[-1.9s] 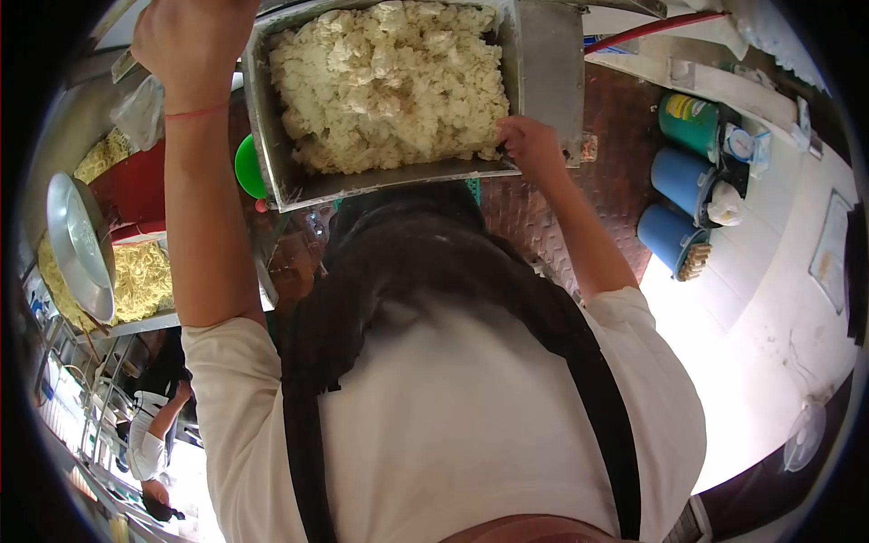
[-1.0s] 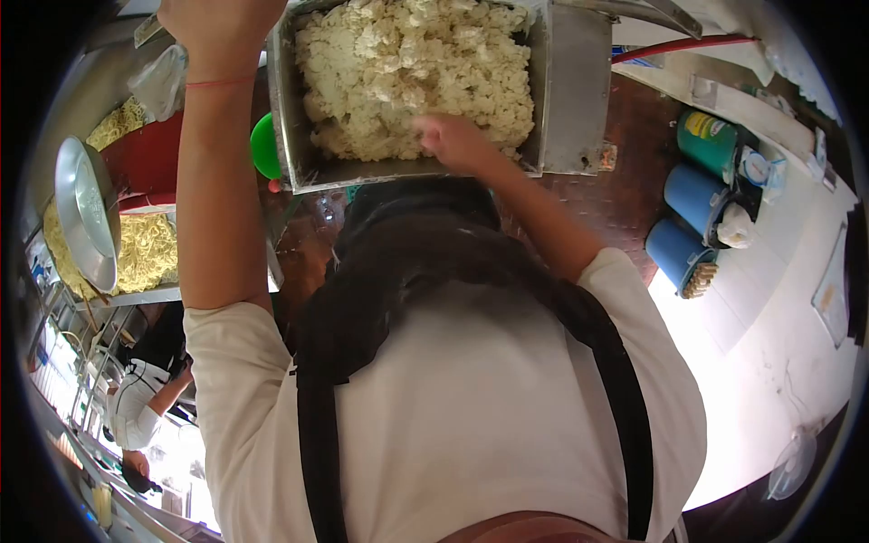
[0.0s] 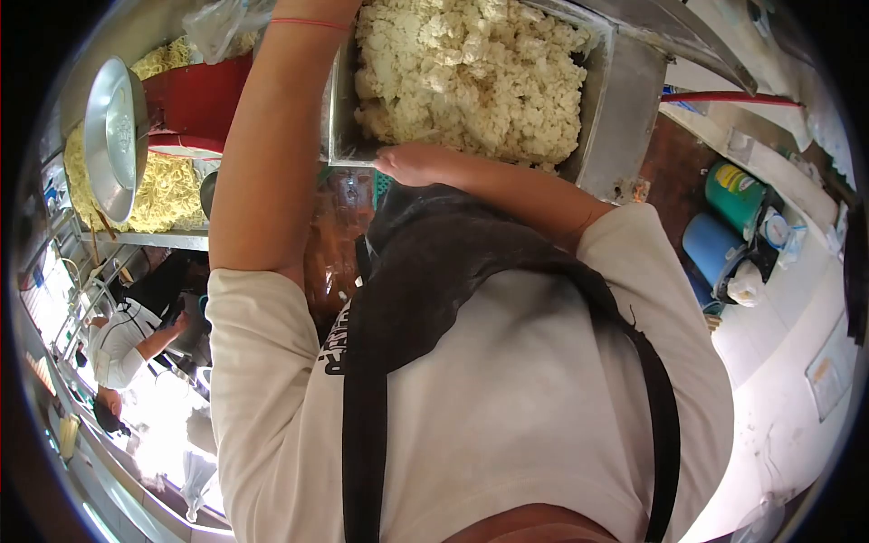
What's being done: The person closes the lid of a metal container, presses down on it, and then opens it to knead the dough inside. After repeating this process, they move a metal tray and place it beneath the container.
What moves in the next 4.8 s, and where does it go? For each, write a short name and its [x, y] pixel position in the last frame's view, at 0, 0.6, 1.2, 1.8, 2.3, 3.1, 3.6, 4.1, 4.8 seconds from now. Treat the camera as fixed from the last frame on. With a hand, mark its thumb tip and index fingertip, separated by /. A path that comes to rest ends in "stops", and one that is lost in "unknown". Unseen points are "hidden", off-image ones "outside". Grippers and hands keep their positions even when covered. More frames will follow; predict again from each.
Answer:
steel lid with bar handle: [638, 19] outside [500, 75] [477, 81] [468, 75] [473, 70] [470, 72] stops
left hand: outside outside [388, 173]/[421, 141] [339, 125]/[315, 88] [333, 51]/[330, 38] [342, 18]/[341, 34] [341, 18]/[340, 34] [340, 29]/[337, 43] [339, 27]/[338, 43]
right hand: [368, 155]/[387, 167] [477, 118]/[479, 93] [631, 97]/[658, 68] [515, 91]/[531, 84] [657, 182]/[667, 183] [641, 188]/[648, 192] [636, 187]/[646, 191] [637, 192]/[649, 188] [640, 187]/[650, 196]

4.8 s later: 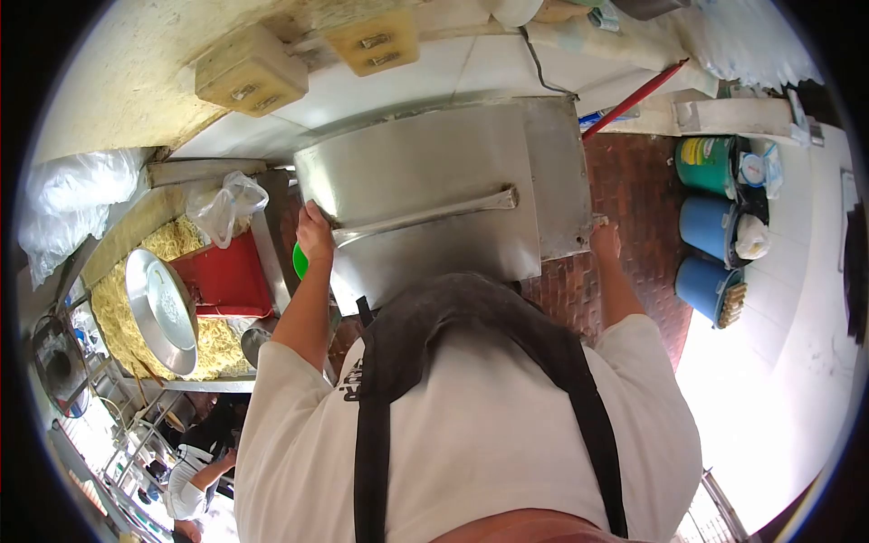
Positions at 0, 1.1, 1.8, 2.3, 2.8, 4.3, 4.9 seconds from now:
left hand: [310, 201]/[314, 210] [319, 220]/[321, 233] stops
right hand: [597, 226]/[610, 228] [498, 180]/[531, 166] [499, 177]/[531, 164] [498, 178]/[531, 164] [500, 176]/[532, 165] [498, 180]/[529, 180] [498, 179]/[528, 181]

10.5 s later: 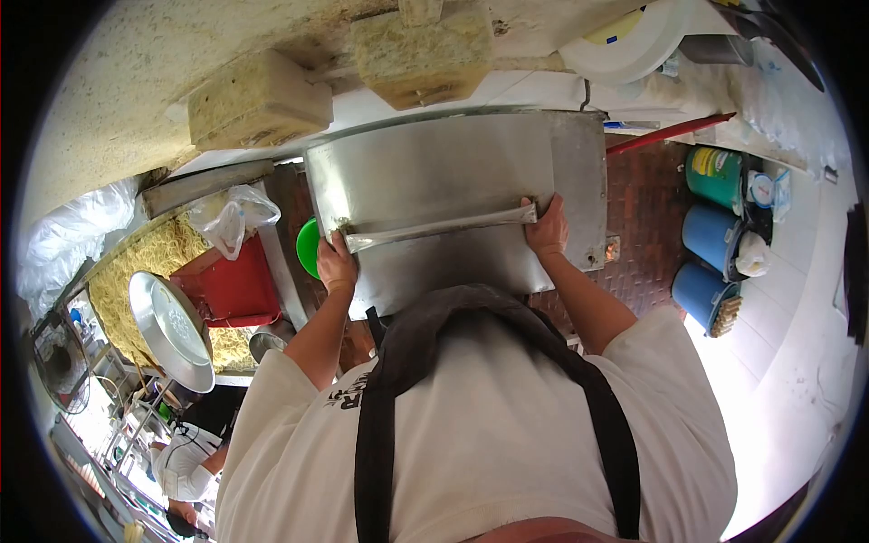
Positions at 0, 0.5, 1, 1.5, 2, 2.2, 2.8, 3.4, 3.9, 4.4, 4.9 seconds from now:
steel lid with bar handle: [433, 214] [433, 215] [433, 214] [433, 213] [432, 212] [433, 214] [433, 214] [434, 214] [436, 208] [439, 202] [448, 203]
left hand: [336, 231]/[332, 242] [336, 230]/[331, 240] [337, 231]/[333, 241] [336, 231]/[333, 242] [336, 231]/[332, 241] [336, 231]/[332, 241] [336, 231]/[334, 242] [336, 230]/[333, 242] [336, 232]/[331, 244] [334, 234]/[331, 240] [449, 236]/[431, 227]

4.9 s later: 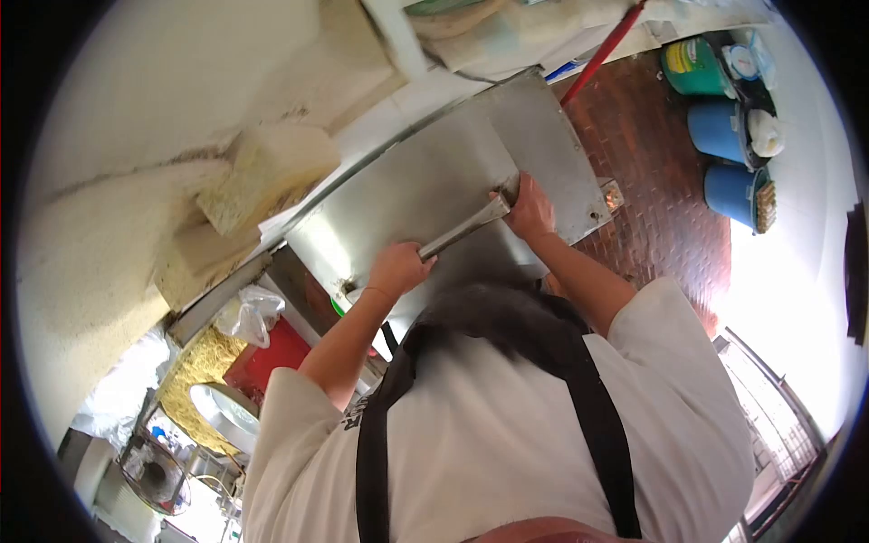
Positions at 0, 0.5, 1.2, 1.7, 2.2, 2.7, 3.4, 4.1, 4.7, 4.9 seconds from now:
steel lid with bar handle: [418, 231] [437, 229] [427, 233] [424, 242] [391, 260] [369, 208] [367, 223] [360, 215] [359, 240] [360, 241]
left hand: [430, 261]/[413, 259] [429, 258]/[416, 258] [425, 261]/[414, 254] [383, 331]/[372, 331] [264, 352]/[255, 338] [246, 330]/[238, 320] [251, 335]/[240, 324] [250, 343]/[239, 331] [239, 353]/[229, 342] [240, 355]/[230, 341]
right hand: [493, 196]/[521, 175] [542, 195]/[551, 174] [608, 203]/[612, 191] [541, 250]/[551, 220] [567, 184]/[549, 153] [495, 310]/[484, 291] [462, 328]/[453, 311] [389, 207]/[373, 177] [390, 198]/[379, 176] [390, 191]/[377, 176]

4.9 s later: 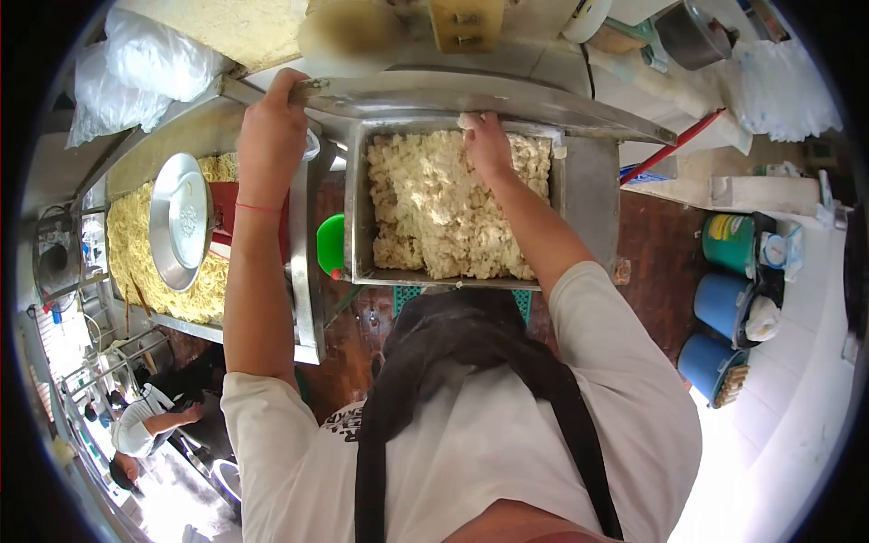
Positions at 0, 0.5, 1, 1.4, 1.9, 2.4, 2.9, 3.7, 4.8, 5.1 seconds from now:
steel lid with bar handle: [478, 94] [485, 97] [482, 101] [488, 116] [469, 131] [463, 103] [462, 119] [455, 102] [467, 100] [465, 100]
left hand: [297, 97]/[302, 82] [296, 102]/[306, 83] [296, 103]/[300, 87] [295, 111]/[297, 102] [300, 140]/[301, 124] [332, 116]/[344, 97] [333, 135]/[343, 112] [335, 113]/[335, 98] [331, 114]/[337, 92] [331, 112]/[339, 90]
right hand: [469, 136]/[469, 119] [493, 147]/[493, 132] [555, 157]/[554, 142] [496, 194]/[488, 174] [463, 197]/[464, 159] [425, 193]/[413, 160] [456, 219]/[425, 201] [409, 172]/[411, 144] [446, 187]/[454, 160] [480, 151]/[504, 126]

